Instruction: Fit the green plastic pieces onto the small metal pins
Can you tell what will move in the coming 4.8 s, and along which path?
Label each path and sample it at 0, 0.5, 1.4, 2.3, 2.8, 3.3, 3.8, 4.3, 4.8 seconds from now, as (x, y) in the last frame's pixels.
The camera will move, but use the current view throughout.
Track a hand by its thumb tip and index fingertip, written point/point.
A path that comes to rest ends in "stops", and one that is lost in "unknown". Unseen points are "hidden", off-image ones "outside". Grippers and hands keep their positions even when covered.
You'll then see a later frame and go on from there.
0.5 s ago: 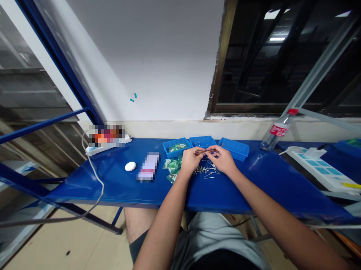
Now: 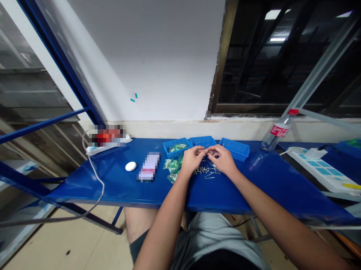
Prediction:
right hand: (209, 154)/(206, 152) (207, 153)/(207, 151) (209, 153)/(210, 148) (224, 147)/(222, 147) (205, 161)/(201, 160) (207, 160)/(203, 160) (208, 157)/(203, 156) (210, 152)/(207, 150) (208, 151)/(210, 147)

